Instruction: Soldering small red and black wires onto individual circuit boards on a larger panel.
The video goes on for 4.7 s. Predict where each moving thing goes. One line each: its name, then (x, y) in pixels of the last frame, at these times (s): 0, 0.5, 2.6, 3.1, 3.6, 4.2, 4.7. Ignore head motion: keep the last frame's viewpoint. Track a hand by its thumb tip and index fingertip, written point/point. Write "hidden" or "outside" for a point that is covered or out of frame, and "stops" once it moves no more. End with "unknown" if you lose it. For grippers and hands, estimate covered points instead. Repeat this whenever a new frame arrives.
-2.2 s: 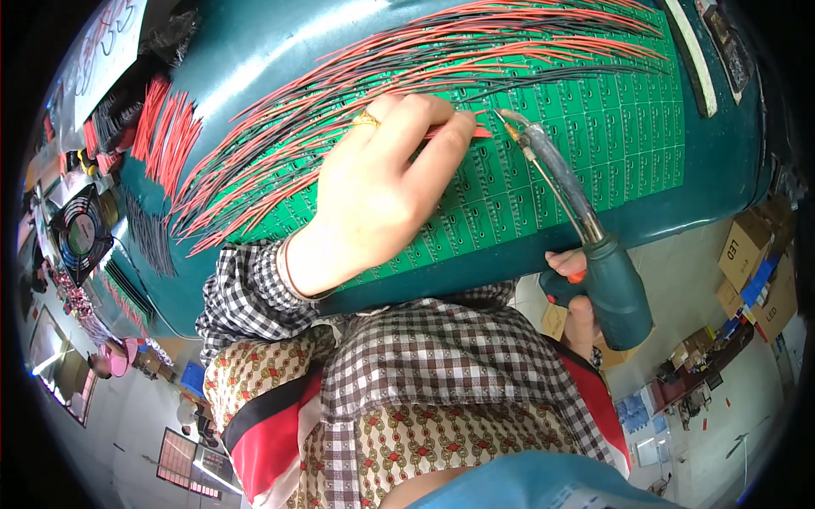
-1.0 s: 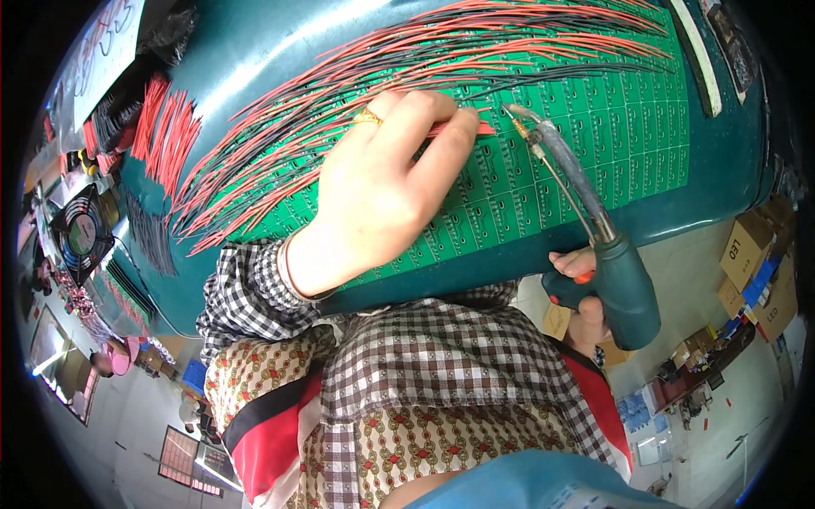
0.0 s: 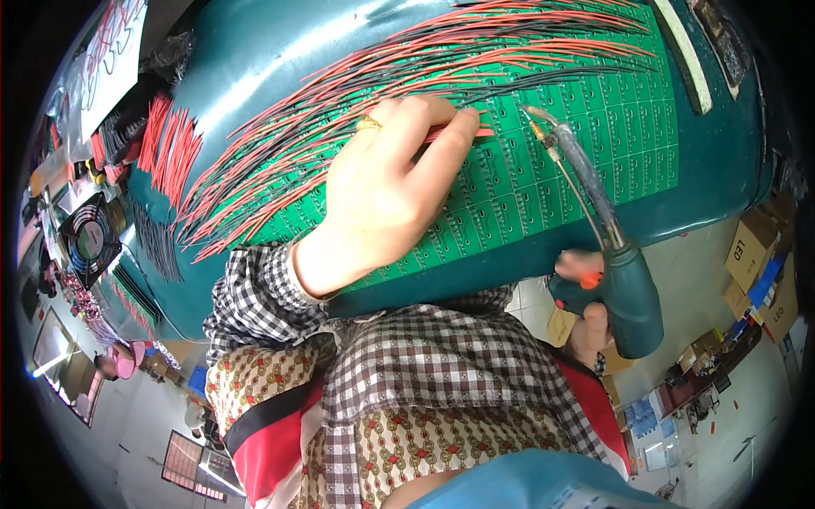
green soldering gun: (625, 270) (616, 268) (608, 261) (624, 267) (645, 261) (623, 260) (613, 255)
left hand: (441, 140)/(469, 117) (441, 142)/(468, 116) (441, 138)/(469, 116) (442, 138)/(470, 114) (438, 136)/(477, 112) (447, 133)/(476, 101) (452, 136)/(477, 101)
right hand: (587, 325)/(579, 255) (573, 316)/(573, 259) (566, 313)/(569, 262) (586, 323)/(577, 263) (614, 308)/(604, 236) (588, 305)/(581, 253) (567, 302)/(575, 254)

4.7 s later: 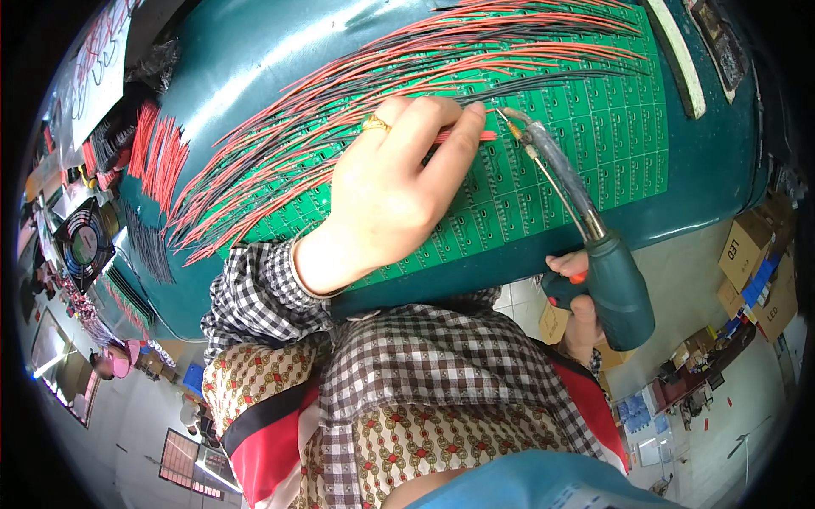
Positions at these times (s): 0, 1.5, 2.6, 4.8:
green soldering gun: (607, 262) (631, 262) (606, 260) (622, 259)
small bunch of red wires: (481, 135) (496, 120) (485, 121) (486, 122)
left hand: (449, 142)/(476, 108) (452, 129)/(495, 100) (450, 139)/(476, 109) (446, 132)/(479, 109)
right hand: (561, 307)/(570, 259) (603, 310)/(588, 247) (557, 305)/(567, 255) (591, 311)/(576, 255)

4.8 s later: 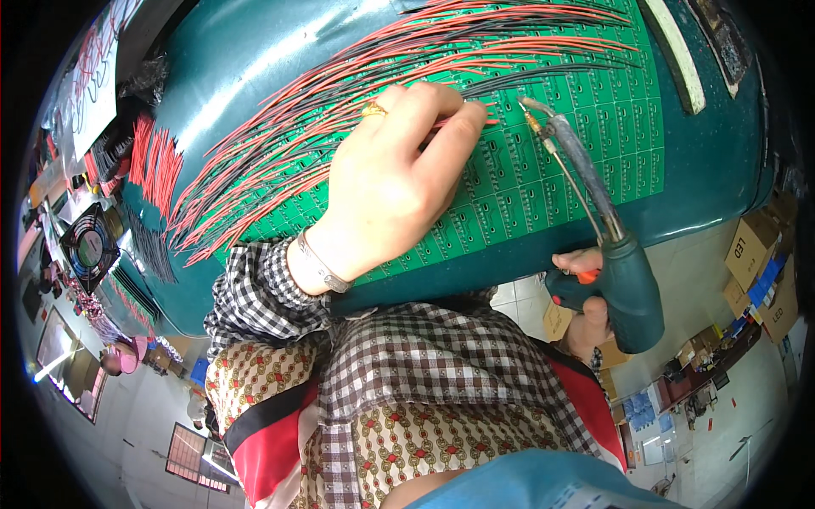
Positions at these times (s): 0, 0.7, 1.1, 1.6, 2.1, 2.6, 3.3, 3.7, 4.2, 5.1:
green soldering gun: (624, 261) (647, 251) (630, 258) (622, 258) (615, 256) (633, 254) (649, 260) (644, 267) (631, 269) (631, 265)
small bunch of red wires: (485, 122) (475, 125) (489, 118) (489, 122) (489, 121) (489, 121) (468, 113) (469, 124) (469, 121) (468, 116)
left hand: (445, 132)/(477, 109) (441, 142)/(468, 105) (448, 130)/(482, 101) (456, 138)/(478, 107) (455, 137)/(481, 106) (449, 132)/(481, 106) (474, 146)/(499, 100) (469, 140)/(502, 114) (468, 136)/(500, 114) (466, 129)/(496, 109)
right hand: (592, 314)/(578, 255) (622, 299)/(608, 226) (599, 306)/(588, 250) (592, 308)/(574, 257) (584, 306)/(573, 257) (607, 305)/(585, 248) (625, 309)/(616, 229) (620, 315)/(610, 234) (604, 314)/(588, 250) (598, 309)/(579, 260)

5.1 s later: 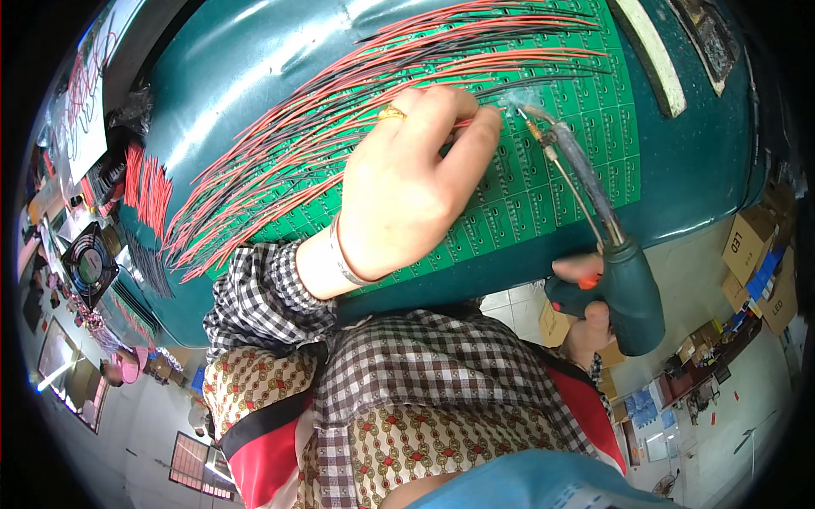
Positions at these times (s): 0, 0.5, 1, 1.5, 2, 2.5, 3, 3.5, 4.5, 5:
green soldering gun: (627, 266) (644, 260) (647, 266) (633, 266) (622, 258) (626, 258) (646, 261) (653, 266) (625, 264) (623, 265)
small bunch of red wires: (462, 123) (463, 123) (460, 126) (460, 122) (463, 121) (463, 118) (456, 120) (473, 123) stops
left hand: (460, 136)/(490, 116) (465, 149)/(491, 115) (463, 141)/(492, 109) (465, 140)/(491, 111) (462, 131)/(492, 111) (466, 143)/(492, 108) (463, 145)/(488, 109) (477, 131)/(511, 111) (481, 133)/(510, 116) (480, 145)/(505, 117)
right hand: (594, 310)/(575, 262) (619, 309)/(600, 236) (623, 312)/(611, 231) (608, 312)/(583, 249) (597, 305)/(575, 257) (591, 303)/(576, 255) (620, 309)/(601, 241) (634, 319)/(614, 243) (599, 310)/(581, 264) (595, 312)/(577, 265)

